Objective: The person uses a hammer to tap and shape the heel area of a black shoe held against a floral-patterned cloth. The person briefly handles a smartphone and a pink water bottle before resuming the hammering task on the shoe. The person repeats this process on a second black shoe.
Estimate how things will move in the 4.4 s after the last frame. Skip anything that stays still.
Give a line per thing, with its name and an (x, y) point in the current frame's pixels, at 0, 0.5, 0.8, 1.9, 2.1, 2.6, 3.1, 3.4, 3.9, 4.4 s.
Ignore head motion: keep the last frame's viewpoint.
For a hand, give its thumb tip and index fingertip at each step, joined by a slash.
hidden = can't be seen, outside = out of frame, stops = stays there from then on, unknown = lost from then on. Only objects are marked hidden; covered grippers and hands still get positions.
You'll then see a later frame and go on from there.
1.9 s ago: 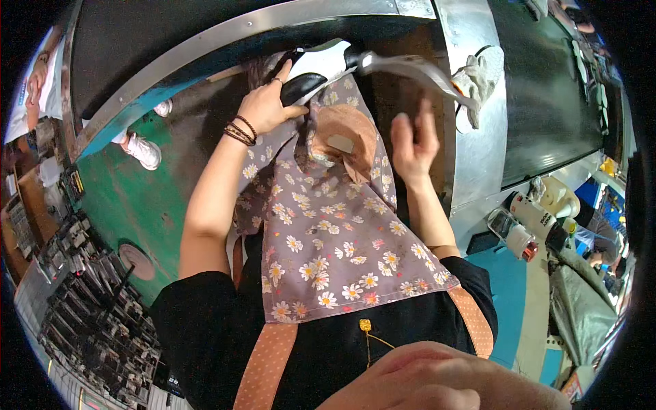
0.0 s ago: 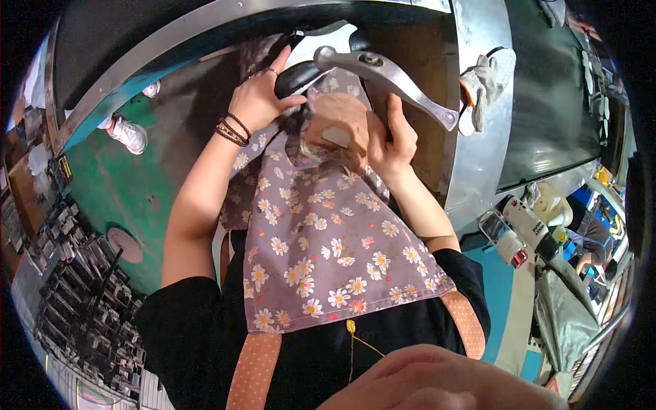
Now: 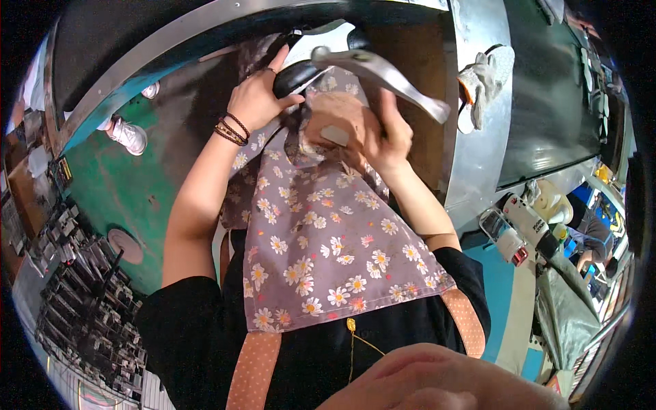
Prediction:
wooden-handled hammer: (373, 80) (353, 84) (335, 92) (382, 92) (347, 85) (421, 63) (341, 79) (325, 99) (326, 65) (493, 125)
black and white shoe: (314, 53) (318, 56) (318, 57) (313, 56) (310, 55) (316, 71) (318, 74) (326, 65) (315, 69) (297, 62)
left hand: (300, 98)/(285, 46) (298, 104)/(287, 47) (296, 105)/(290, 48) (276, 106)/(285, 50) (276, 106)/(283, 52) (272, 99)/(270, 59) (274, 100)/(276, 59) (281, 97)/(275, 57) (269, 96)/(274, 57) (246, 128)/(254, 83)
right hand: (365, 115)/(374, 88) (361, 115)/(360, 84) (348, 123)/(342, 98) (370, 120)/(382, 96) (349, 120)/(354, 91) (392, 98)/(419, 71) (338, 117)/(332, 85) (327, 128)/(318, 98) (339, 104)/(336, 73) (481, 140)/(498, 132)

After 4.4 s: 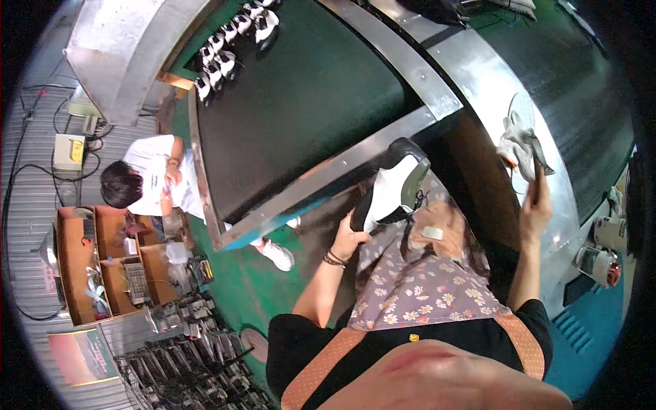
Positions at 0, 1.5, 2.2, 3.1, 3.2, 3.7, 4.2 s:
wooden-handled hammer: (537, 164) (569, 224) (533, 186) stops
black plastic tray: hidden hidden hidden (609, 286) (610, 280) (496, 212) (464, 218)
left hand: (368, 236)/(369, 206) (332, 92)/(326, 81) (406, 146)/(416, 127) (420, 164)/(429, 148) (424, 169)/(433, 153) (482, 245)/(501, 176) (438, 197)/(458, 163)
right hand: (532, 183)/(540, 166) (564, 237)/(573, 224) (589, 288)/(591, 292) (605, 302)/(602, 303) (608, 298)/(608, 297) (522, 224)/(512, 211) (483, 262)/(493, 192)

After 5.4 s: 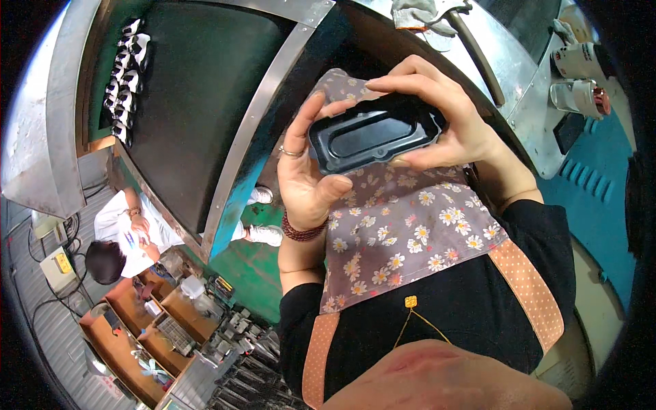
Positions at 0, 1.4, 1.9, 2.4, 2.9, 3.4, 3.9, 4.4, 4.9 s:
black plastic tray: (375, 133) (515, 60) (505, 53) (520, 64) stops
smartphone: (569, 131) (569, 131) (569, 131) (573, 126) (577, 120) (585, 124) (585, 122) (583, 128) (583, 128)
left hand: (351, 187)/(313, 91) (212, 186)/(295, 114) (221, 240)/(236, 225) (294, 266)/(361, 275) (333, 377)/(478, 363) (297, 372)/outside (294, 372)/outside (292, 359)/(497, 408) (348, 309)/(500, 382)
right hand: (399, 156)/(376, 86) (511, 68)/(532, 64) (506, 39)/(518, 33) (560, 92)/(575, 95) (560, 109)/(578, 133) (570, 105)/(584, 126) (574, 106)/(587, 124) (597, 139)/(602, 138) (594, 132)/(600, 131)

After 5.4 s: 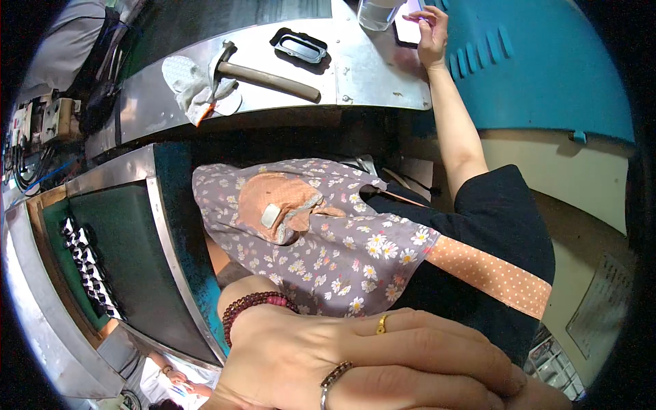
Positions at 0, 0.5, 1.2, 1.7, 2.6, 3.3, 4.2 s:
left hand: outside/(463, 409) (192, 404)/outside (175, 353)/(397, 389) (160, 328)/(432, 362) (196, 31)/(533, 150) (200, 17)/(541, 122) outside/(525, 30)
right hand: (423, 21)/(424, 7) (431, 20)/(431, 11) (451, 24)/(449, 14) (460, 29)/(461, 21) (401, 30)/(408, 5) (430, 30)/(439, 17) (432, 24)/(441, 5)

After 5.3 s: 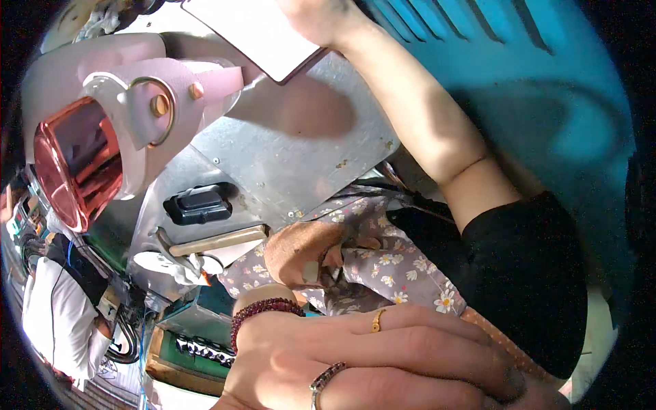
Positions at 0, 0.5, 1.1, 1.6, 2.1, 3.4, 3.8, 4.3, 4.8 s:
left hand: outside/(453, 409) outside outside outside outside outside outside outside outside
right hand: outside outside (357, 7)/outside (348, 3)/outside stops

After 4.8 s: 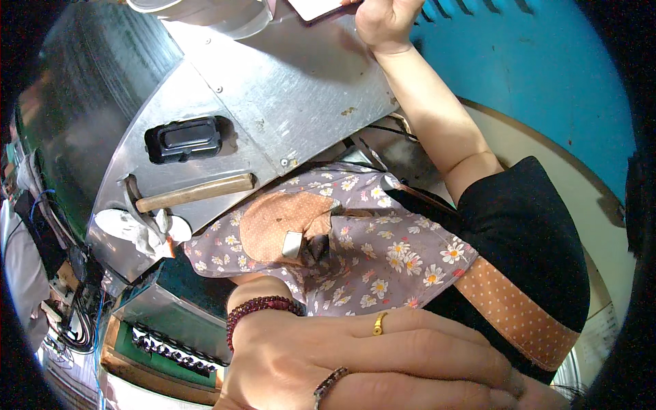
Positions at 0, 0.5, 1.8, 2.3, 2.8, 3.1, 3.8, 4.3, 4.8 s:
left hand: outside/(469, 404) outside/(473, 396) outside/(470, 402) (253, 303)/(243, 293) (267, 266)/(265, 278) (279, 250)/(274, 245) (285, 291)/(279, 277) (327, 289)/(327, 285) (274, 295)/(274, 301)
right hand: outside outside outside (320, 7)/outside (263, 262)/(218, 269) (292, 278)/(245, 291) (264, 294)/(239, 299) (286, 303)/(273, 305) (268, 297)/(252, 300)

